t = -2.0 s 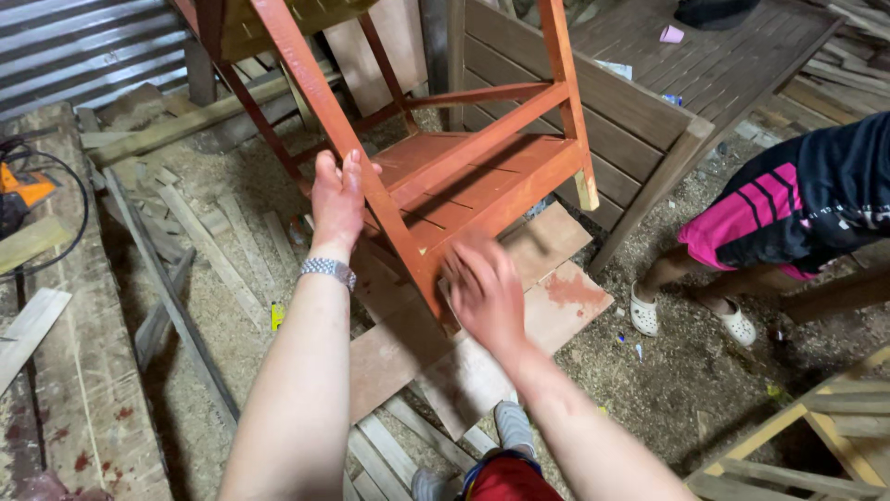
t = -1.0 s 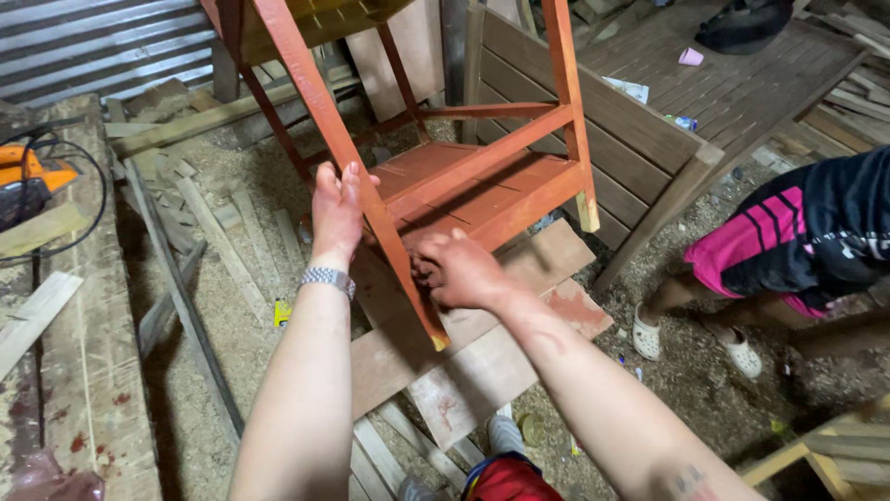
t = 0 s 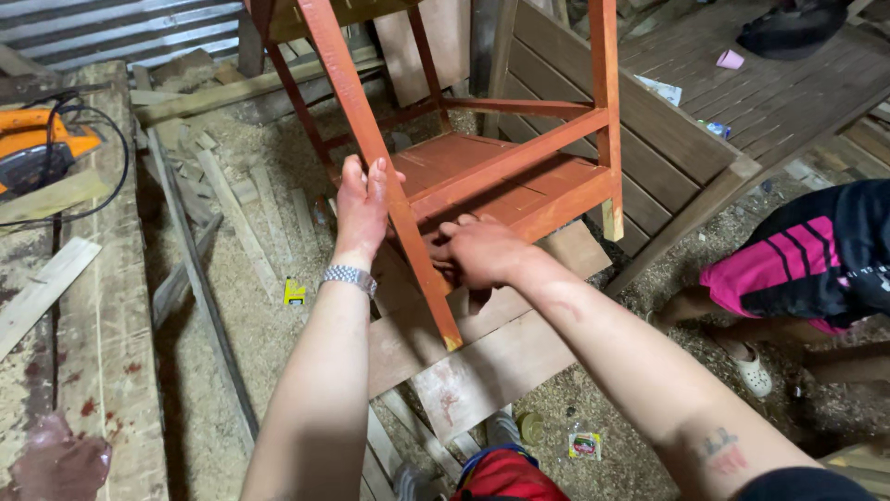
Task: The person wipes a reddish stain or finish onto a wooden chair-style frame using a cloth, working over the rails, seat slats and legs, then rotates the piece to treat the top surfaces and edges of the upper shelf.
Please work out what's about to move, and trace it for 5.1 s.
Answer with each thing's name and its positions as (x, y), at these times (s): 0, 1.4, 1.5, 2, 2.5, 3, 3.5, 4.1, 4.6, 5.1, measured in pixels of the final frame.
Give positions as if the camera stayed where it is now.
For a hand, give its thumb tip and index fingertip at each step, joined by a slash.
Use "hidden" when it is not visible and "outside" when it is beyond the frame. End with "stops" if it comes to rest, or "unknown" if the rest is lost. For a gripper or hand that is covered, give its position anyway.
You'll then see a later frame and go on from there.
red-stained wooden shelf rack: (466, 156) (464, 149) (463, 147) (466, 149) (471, 151) (476, 154) (472, 150) (457, 152) (441, 147) (429, 148)
red-brown staining cloth: (448, 257) (471, 312) (485, 316) (441, 284) (484, 258) (473, 372) (478, 351) (449, 327) (477, 244) (577, 201)
left hand: (381, 161)/(378, 166) (362, 141)/(363, 151) (363, 137)/(362, 147) (376, 137)/(372, 146) (382, 137)/(378, 145) (390, 142)/(384, 150) (388, 143)/(384, 149) (359, 170)/(361, 175) (326, 180)/(332, 184) (345, 200)/(312, 204)
right hand: (467, 289)/(433, 261) (471, 336)/(456, 308) (481, 322)/(469, 294) (425, 342)/(418, 295) (431, 307)/(470, 267) (493, 337)/(483, 329) (487, 327)/(493, 309) (446, 342)/(462, 299) (467, 251)/(495, 224) (549, 204)/(587, 189)

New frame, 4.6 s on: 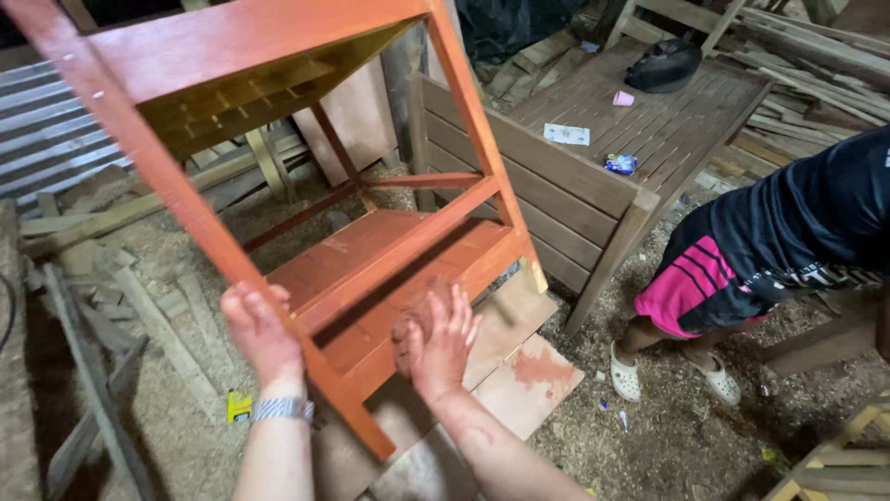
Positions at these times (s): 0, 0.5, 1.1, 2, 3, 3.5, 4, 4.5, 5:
red-stained wooden shelf rack: (364, 230) (353, 233) (345, 238) (347, 249) (345, 246) (344, 234) (344, 231) (346, 227) (339, 221)
red-brown staining cloth: (421, 317) (511, 254) (523, 244) (527, 282) (517, 273) (532, 304) (524, 302) (488, 308) (494, 305)
left hand: (243, 288)/(254, 288) (269, 304)/(232, 315) (248, 316)/(218, 325) (256, 339)/(221, 347) (323, 306)/(308, 288) (409, 258)/(386, 238) (415, 260)/(384, 238) (411, 262)/(380, 235) (402, 259)/(374, 229)
right hand: (413, 327)/(436, 294) (486, 262)/(519, 240) (507, 245)/(521, 228) (522, 285)/(541, 263) (507, 289)/(529, 251) (520, 317)/(541, 283) (518, 316)/(537, 278) (505, 297)/(493, 273) (511, 286)/(494, 273)

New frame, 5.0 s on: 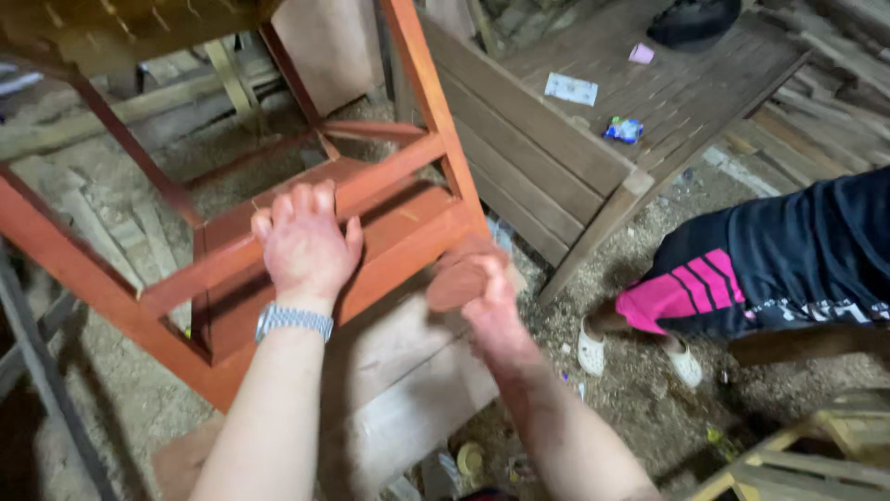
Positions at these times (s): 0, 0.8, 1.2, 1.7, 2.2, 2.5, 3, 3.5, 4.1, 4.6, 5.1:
red-stained wooden shelf rack: (285, 174) (286, 169) (286, 173) (285, 175) (287, 175) (286, 171) (287, 184) (286, 186) (293, 182) (273, 187) (283, 195)
red-brown staining cloth: (462, 276) (483, 262) (443, 276) (465, 293) (469, 265) (498, 285) (479, 236) (490, 215) (498, 265) (423, 132) (430, 150)
left hand: (358, 222)/(327, 186) (356, 216)/(323, 184) (356, 221)/(324, 181) (357, 228)/(324, 187) (355, 226)/(324, 187) (356, 225)/(322, 188) (364, 234)/(335, 195) (369, 239)/(339, 199) (373, 247)/(344, 208) (376, 240)/(346, 195) (167, 279)/(130, 272)
right hand: (482, 257)/(467, 240) (522, 260)/(507, 232) (486, 258)/(460, 243) (477, 261)/(455, 254) (488, 233)/(466, 233) (530, 261)/(510, 252) (468, 246)/(492, 217) (510, 192)/(527, 163) (495, 257)/(507, 239) (412, 173)/(422, 135) (415, 156)/(421, 139)

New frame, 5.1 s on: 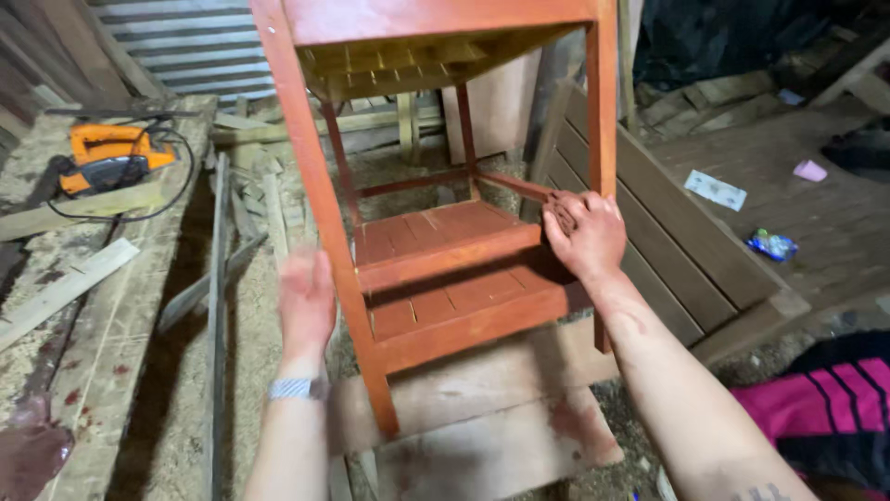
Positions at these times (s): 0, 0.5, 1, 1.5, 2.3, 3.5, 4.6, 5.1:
red-stained wooden shelf rack: (431, 216) (439, 213) (441, 211) (444, 211) (458, 214) (491, 66) (492, 66) (483, 68)
red-brown staining cloth: (563, 212) (404, 271) (564, 207) (575, 253) (601, 258) (418, 196) (445, 251) (464, 371)
left hand: (331, 255)/(307, 242) (347, 273)/(337, 261) (349, 259)/(344, 253) (343, 250)/(341, 248) (378, 261)/(373, 258) (454, 281)/(463, 268) (470, 258)/(414, 224) (465, 387)/(426, 354)
right hand: (548, 214)/(557, 200) (352, 296)/(367, 261) (565, 232)/(558, 212) (531, 269)/(547, 254) (586, 278)/(597, 252) (412, 234)/(437, 171) (469, 292)/(467, 264) (477, 286)/(460, 246)

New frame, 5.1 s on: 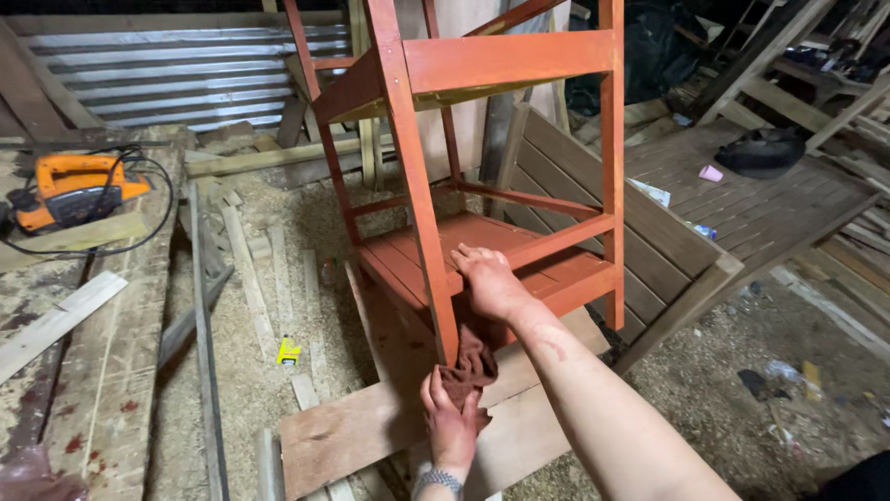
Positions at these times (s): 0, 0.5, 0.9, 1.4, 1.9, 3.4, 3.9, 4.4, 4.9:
red-stained wooden shelf rack: (466, 90) (467, 86) (464, 88) (478, 132) (466, 145) (468, 100) (477, 123) (499, 180) (507, 191)
red-brown staining cloth: (470, 369) (447, 303) (467, 397) (403, 386) (457, 358) (344, 165) (399, 227) (435, 310) (438, 349)
left hand: (473, 384)/(432, 358) (449, 295)/(412, 273) (446, 388)/(434, 370) (372, 384)/(391, 364) (460, 363)/(439, 355) (412, 171)/(349, 148) (431, 232)/(377, 194) (457, 303)/(402, 267) (457, 347)/(406, 314)
right hand: (475, 286)/(455, 251) (462, 282)/(451, 248) (480, 289)/(462, 252) (477, 282)/(468, 247) (472, 260)/(472, 230) (466, 305)/(452, 291) (473, 215)/(484, 159) (473, 165)/(460, 126) (482, 219)/(469, 190)

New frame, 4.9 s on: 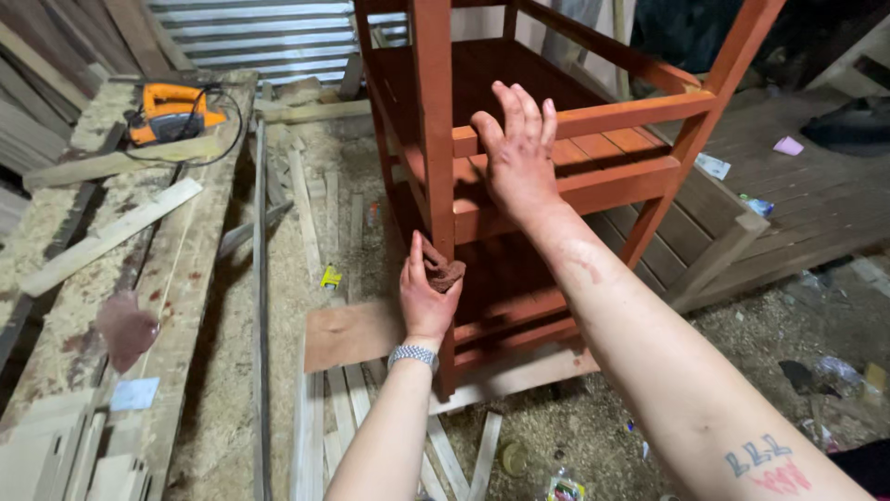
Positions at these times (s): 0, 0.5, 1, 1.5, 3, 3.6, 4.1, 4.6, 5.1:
red-stained wooden shelf rack: (515, 125) (516, 145) (525, 168) (532, 156) (520, 138) stops
red-brown staining cloth: (441, 270) (449, 316) (465, 336) (443, 334) (545, 279) (499, 225) (601, 205) (551, 222) (654, 193)
left hand: (460, 273)/(414, 234) (469, 317)/(435, 291) (483, 339)/(455, 310) (458, 330)/(443, 313) (466, 234)/(459, 209) (483, 212)/(459, 200) (487, 218)/(461, 204) (466, 224)/(441, 209) (478, 228)/(454, 214)
right hand: (488, 150)/(475, 119) (502, 203)/(491, 176) (533, 252)/(521, 226) (539, 253)/(535, 212) (539, 286)/(578, 257) (508, 264)/(515, 216) (585, 235)/(594, 202) (568, 248)/(547, 213) (652, 220)/(670, 188)

